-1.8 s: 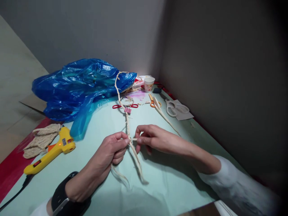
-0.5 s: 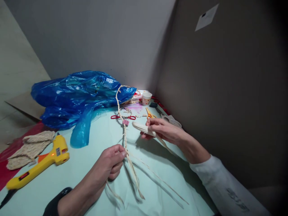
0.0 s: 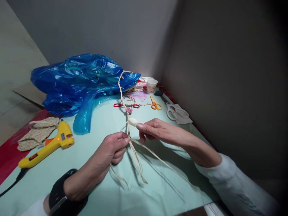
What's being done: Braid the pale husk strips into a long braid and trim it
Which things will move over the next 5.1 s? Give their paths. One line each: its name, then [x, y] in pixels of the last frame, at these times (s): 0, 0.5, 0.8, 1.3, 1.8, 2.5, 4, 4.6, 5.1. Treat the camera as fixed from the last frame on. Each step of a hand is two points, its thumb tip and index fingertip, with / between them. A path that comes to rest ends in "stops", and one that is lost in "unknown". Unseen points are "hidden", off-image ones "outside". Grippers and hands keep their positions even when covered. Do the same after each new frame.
wide pale husk strip: [137, 125] [148, 136] [148, 139] [144, 158] [142, 162] [142, 164] [138, 168] [141, 165] [138, 166]
right hand: [138, 127]/[143, 145] [138, 131]/[143, 138] [137, 135]/[139, 140] [136, 143]/[140, 145] [134, 140]/[135, 142] [132, 144]/[135, 144] unknown

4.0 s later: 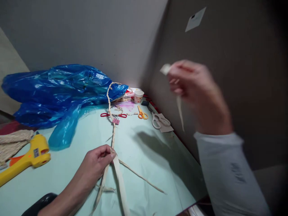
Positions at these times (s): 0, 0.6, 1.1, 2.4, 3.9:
wide pale husk strip: [120, 180] [123, 182] [121, 182] [140, 166] [140, 175]
left hand: [119, 153]/[114, 159] [120, 149]/[116, 153] [120, 150]/[115, 149] [118, 149]/[116, 150] [118, 152]/[116, 152]

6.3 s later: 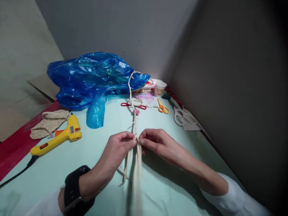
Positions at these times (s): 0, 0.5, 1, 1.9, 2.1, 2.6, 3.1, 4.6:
wide pale husk strip: [138, 177] [145, 178] [158, 171] [165, 174] [165, 174] [169, 185] [128, 165] [117, 211]
left hand: [140, 140]/[137, 140] [140, 139]/[138, 140] [143, 141]/[139, 137] [144, 141]/[139, 137] [146, 141]/[140, 137] [143, 140]/[142, 139] [140, 137]/[139, 138] [138, 150]/[137, 158]
right hand: [140, 139]/[141, 146] [140, 143]/[140, 145] [144, 141]/[143, 143] [145, 142]/[145, 144] [145, 141]/[146, 144] [144, 145]/[142, 140] [143, 143]/[142, 139] [136, 140]/[133, 147]

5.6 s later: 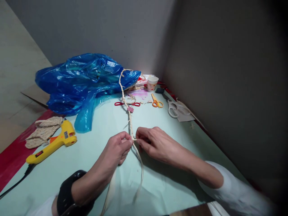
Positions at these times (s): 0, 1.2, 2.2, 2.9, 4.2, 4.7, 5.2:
pale husk braid: [130, 119] [129, 119] [128, 118] [129, 119] [128, 119] [128, 119] [124, 115]
wide pale husk strip: [110, 186] [98, 203] [135, 181] [156, 177] [151, 197] [141, 175] [124, 166]
left hand: [134, 139]/[131, 143] [134, 141]/[131, 138] [134, 151]/[136, 156] [134, 142]/[134, 143] [133, 142]/[126, 149] [134, 145]/[129, 153] [120, 144]/[115, 150]
right hand: [139, 141]/[141, 145] [134, 140]/[143, 151] [129, 140]/[129, 149] [132, 141]/[132, 141] [133, 157]/[136, 164] [146, 115]/[144, 119] [130, 106]/[131, 107]

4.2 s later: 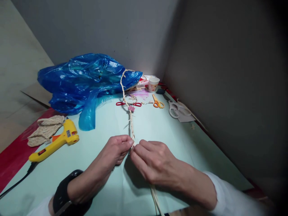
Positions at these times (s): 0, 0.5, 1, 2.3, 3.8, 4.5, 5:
pale husk braid: [131, 118] [131, 118] [126, 115] [134, 92] [125, 93] stops
wide pale husk strip: [154, 196] [143, 174] [126, 165] [126, 142] [133, 138] [134, 141] [134, 143]
pink binder clip: [132, 109] [132, 109] [130, 109] [144, 78] [127, 104] [130, 107] [131, 109]
left hand: [136, 142]/[129, 148] [136, 144]/[131, 152] [122, 143]/[118, 149] [125, 114]/[124, 117] [127, 110]/[123, 112] [129, 113]/[127, 116] [130, 116]/[128, 119]
right hand: [136, 156]/[139, 163] [149, 115]/[147, 119] [132, 106]/[132, 107] [142, 78]/[144, 77] [128, 101]/[125, 101] [132, 103]/[128, 105] [133, 105]/[129, 107]

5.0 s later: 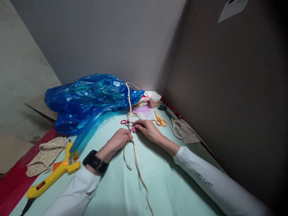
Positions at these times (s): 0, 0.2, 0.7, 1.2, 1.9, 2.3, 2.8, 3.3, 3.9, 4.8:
wide pale husk strip: [139, 171] [140, 174] [159, 161] [144, 160] [150, 154] [154, 154] [159, 159] [161, 166] [168, 172] [158, 155]
narrow split husk strip: [194, 132] [194, 132] [194, 132] [194, 132] [194, 132] [194, 132] [194, 132] [194, 132] [194, 132] [183, 121]
left hand: [134, 138]/[132, 141] [134, 137]/[132, 141] [135, 139]/[131, 141] [131, 138]/[132, 143] [135, 134]/[134, 138] stops
right hand: [136, 125]/[132, 127] [140, 123]/[138, 125] [135, 134]/[136, 142] [135, 135]/[134, 142] [136, 135]/[136, 139] [137, 137]/[137, 140] [138, 138]/[138, 141] [141, 136]/[140, 141] [147, 140]/[146, 141] [182, 126]/[182, 127]

